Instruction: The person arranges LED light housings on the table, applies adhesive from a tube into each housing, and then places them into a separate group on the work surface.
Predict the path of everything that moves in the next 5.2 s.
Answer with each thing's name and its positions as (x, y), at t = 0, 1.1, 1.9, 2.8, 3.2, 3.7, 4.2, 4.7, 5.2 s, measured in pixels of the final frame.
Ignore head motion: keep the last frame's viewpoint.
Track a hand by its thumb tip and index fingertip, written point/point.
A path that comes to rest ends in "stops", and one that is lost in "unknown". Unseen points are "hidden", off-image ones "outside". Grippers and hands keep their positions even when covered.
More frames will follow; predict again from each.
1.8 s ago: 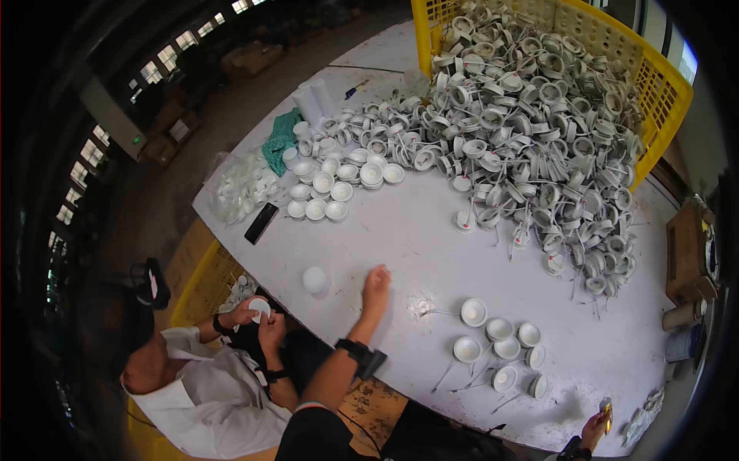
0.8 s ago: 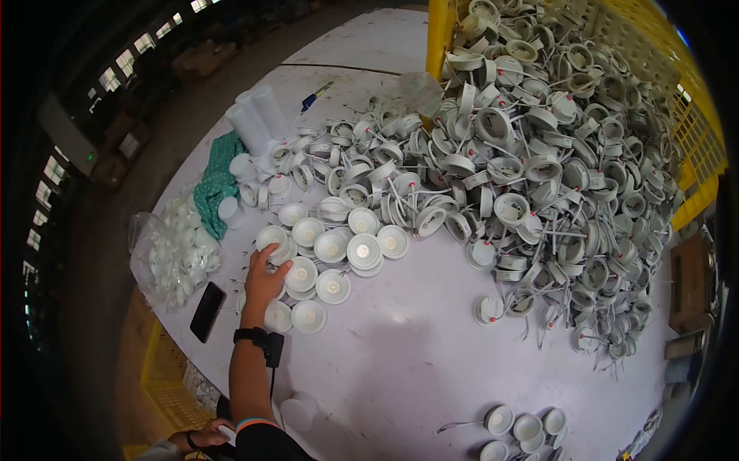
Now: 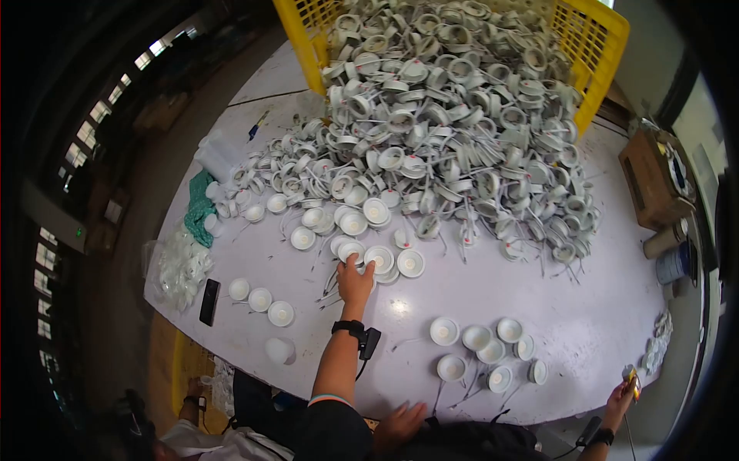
yellow adhesive tube: (632, 383) (649, 331) (640, 340) (628, 341) (626, 341) (623, 349) (626, 349) (637, 338) (647, 337)
white LED housing: (350, 252) (395, 283) (395, 283) (395, 283) (395, 283) (395, 283) (395, 283) (394, 284) (423, 309)
white LED housing: (379, 259) (416, 262) stops
white LED housing: (387, 273) (423, 275) stops
white LED housing: (411, 263) (445, 262) stops
white LED housing: hidden (507, 329) hidden (465, 327) stops
white LED housing: hidden (487, 344) (487, 344) (487, 344) (487, 344) (480, 340) (460, 351) (470, 355) (470, 355)
white LED housing: hidden (451, 346) (451, 346) (451, 346) (451, 346) (451, 346) (432, 354) (436, 366) (436, 366)
white LED housing: hidden (501, 379) hidden hidden (504, 383) (480, 381) (459, 384) stops
white LED housing: hidden (537, 371) hidden hidden hidden hidden (488, 378) stops
left hand: (373, 264)/(355, 254) (467, 309)/(460, 309) unknown
right hand: (634, 378)/(631, 374) (653, 329)/(649, 325) (643, 336)/(640, 335) (632, 339)/(628, 337) (629, 339)/(625, 338) (627, 347)/(623, 346) (630, 346)/(625, 345) (642, 338)/(638, 334) (651, 338)/(647, 332)

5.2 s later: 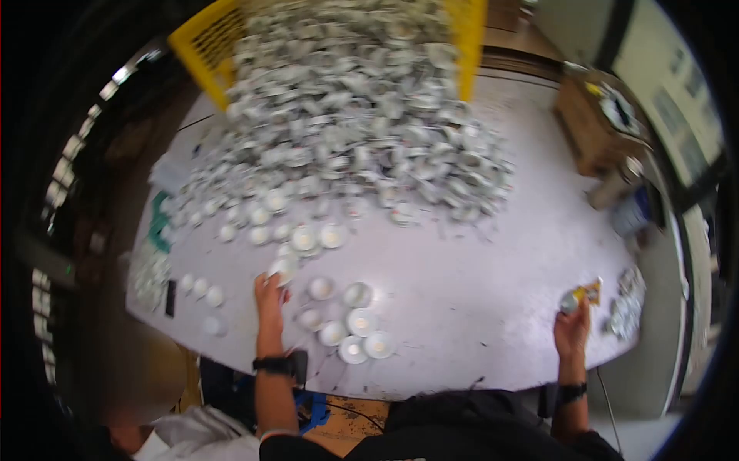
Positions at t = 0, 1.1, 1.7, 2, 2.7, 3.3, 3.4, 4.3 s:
yellow adhesive tube: (580, 297) (605, 366) (597, 370) (599, 371) (588, 353) (588, 329) (584, 329) (568, 305)
white LED housing: (282, 271) (566, 384) (562, 389) (577, 390) (594, 398) (422, 383) (409, 384) (240, 440)
left hand: (277, 274)/(278, 274) (505, 365)/(537, 363) (506, 366)/(538, 365) (495, 371)/(519, 355) (491, 370)/(515, 349) (406, 341)/(420, 345) (394, 339)/(411, 347) (325, 317)/(321, 312)
right hand: (586, 298)/(580, 291) (578, 377)/(594, 354) (567, 379)/(581, 356) (573, 376)/(585, 356) (557, 367)/(571, 343) (582, 331)/(582, 322) (576, 333)/(577, 323) (560, 306)/(562, 300)

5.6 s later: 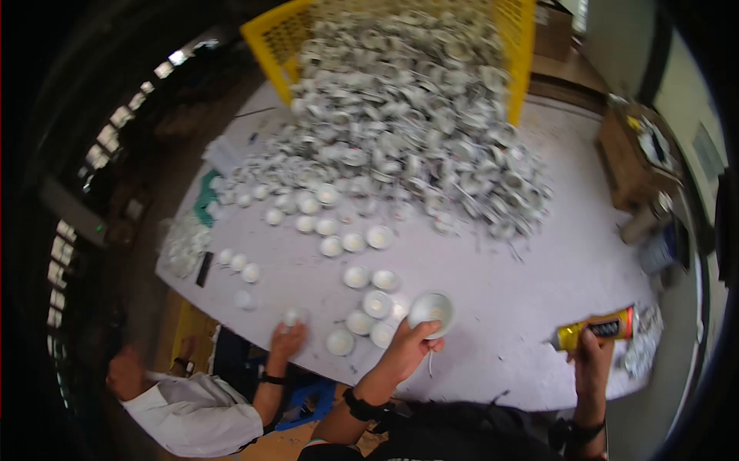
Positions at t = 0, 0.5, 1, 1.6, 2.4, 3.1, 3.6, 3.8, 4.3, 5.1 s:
yellow adhesive tube: (595, 330) (601, 367) (594, 366) (592, 374) (582, 352) (569, 327) (559, 307) (562, 305) (575, 315) (574, 353)
white LED housing: (431, 313) (512, 380) (518, 381) (514, 380) (510, 373) (310, 309) hidden hidden hidden hidden
white LED housing: (331, 245) (331, 245) (331, 245) (331, 245) (331, 245) (331, 245) (331, 246) (331, 248) (333, 250) (534, 371)
left hand: (432, 322)/(442, 309) (491, 361)/(518, 356) (500, 365)/(519, 357) (496, 365)/(516, 354) (489, 358)/(511, 348) (299, 302)/(309, 305) (323, 246)/(317, 247) (328, 248)/(320, 248) (333, 253)/(336, 256) (528, 366)/(528, 349)
right hand: (585, 332)/(586, 325) (572, 378)/(588, 351) (562, 374)/(582, 349) (564, 376)/(576, 356) (555, 360)/(566, 340) (559, 328)/(562, 318) (548, 304)/(555, 300) (554, 301)/(562, 296) (566, 315)/(569, 308) (556, 359)/(581, 329)

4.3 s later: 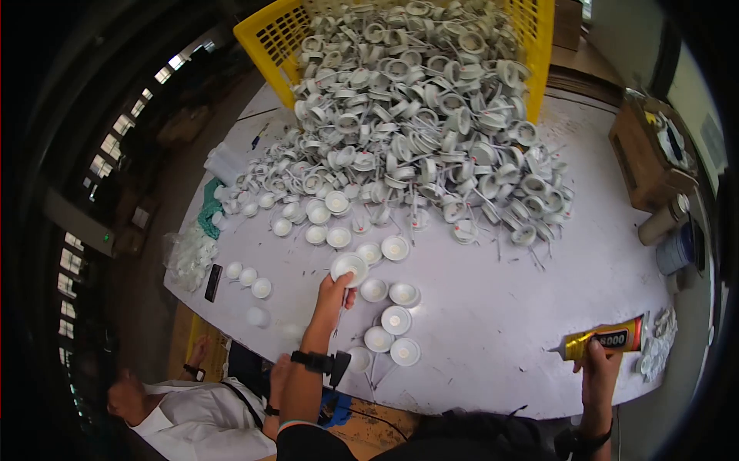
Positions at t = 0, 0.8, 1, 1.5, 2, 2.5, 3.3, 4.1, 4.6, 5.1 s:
yellow adhesive tube: (602, 340) (599, 379) (599, 387) (598, 389) (639, 387) (624, 401) (615, 411) (618, 406) (621, 376) (606, 365)
white LED housing: (349, 271) (561, 398) (567, 404) (570, 406) (554, 402) (555, 405) (556, 406) (549, 400) (526, 375) (327, 346)
left hand: (349, 274)/(352, 276) (554, 393)/(555, 374) (558, 402)/(559, 384) (561, 397)/(563, 387) (536, 387)/(563, 383) (534, 390)/(564, 393) (536, 393)/(566, 395) (526, 387)/(558, 387) (502, 370)/(533, 367) (310, 348)/(328, 341)
right hand: (594, 341)/(596, 331) (581, 385)/(607, 355) (578, 395)/(608, 366) (577, 396)/(608, 368) (622, 389)/(644, 362) (599, 404)/(621, 380) (589, 411)/(605, 391) (592, 424)/(600, 402) (603, 385)/(609, 364) (601, 366)/(598, 354)

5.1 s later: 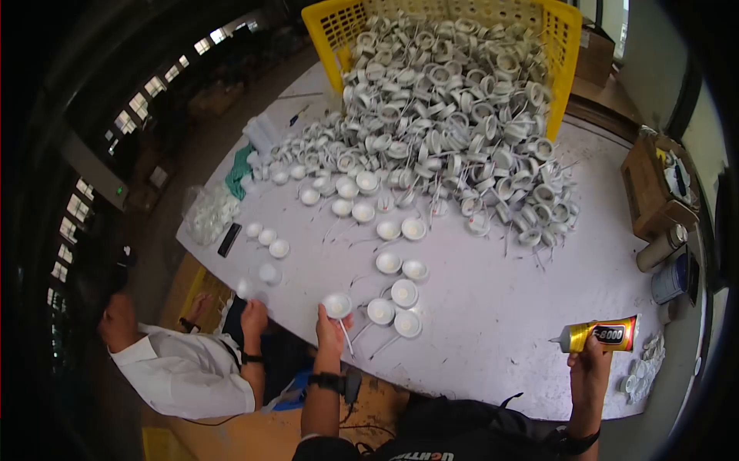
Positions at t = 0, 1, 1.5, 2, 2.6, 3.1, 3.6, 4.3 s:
yellow adhesive tube: (598, 337) (590, 301) (595, 315) (610, 341) (620, 351) (612, 355) (604, 365) (614, 362)
white LED housing: (336, 305) hidden hidden (354, 300) stops
white LED housing: (388, 229) (389, 232) (371, 216) (464, 316) (518, 358) (540, 365) (541, 367) (534, 356)
left hand: (319, 305)/(337, 303) (386, 232)/(376, 229) (371, 217)/(370, 221) (467, 309)/(469, 311) (492, 337)/(521, 346) (521, 341)/(541, 342) (526, 344)/(543, 346) (518, 340)/(533, 335)
right hand: (594, 335)/(590, 327) (581, 300)/(579, 298) (586, 314)/(585, 310) (605, 341)/(601, 332) (610, 354)/(611, 338) (586, 359)/(603, 336) (577, 365)/(593, 341) (584, 378)/(592, 355)

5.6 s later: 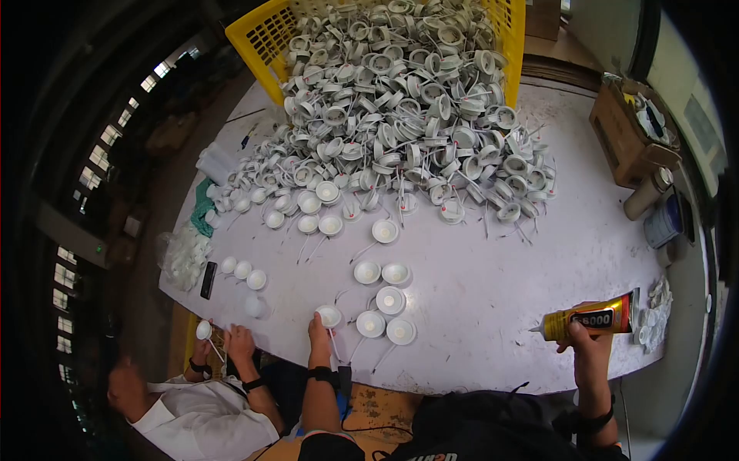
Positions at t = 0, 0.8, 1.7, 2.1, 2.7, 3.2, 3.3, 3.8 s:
yellow adhesive tube: (588, 319) (583, 288) (622, 324) (627, 349) (614, 356) (617, 363) (617, 368) (611, 361)
white LED housing: (385, 230) (385, 232) (482, 334) (535, 366) (545, 370) stops
left hand: (315, 312)/(326, 315) (384, 233)/(370, 232) (453, 317)/(476, 317) (504, 353)/(534, 346) (516, 361)/(539, 346) (513, 359)/(534, 344) (509, 359)/(531, 344) (517, 358)/(538, 343)
right hand: (574, 322)/(576, 311) (570, 288)/(574, 281) (615, 326)/(614, 309) (606, 359)/(614, 329) (583, 365)/(597, 336) (590, 367)/(603, 338) (593, 372)/(602, 347) (582, 381)/(585, 359)

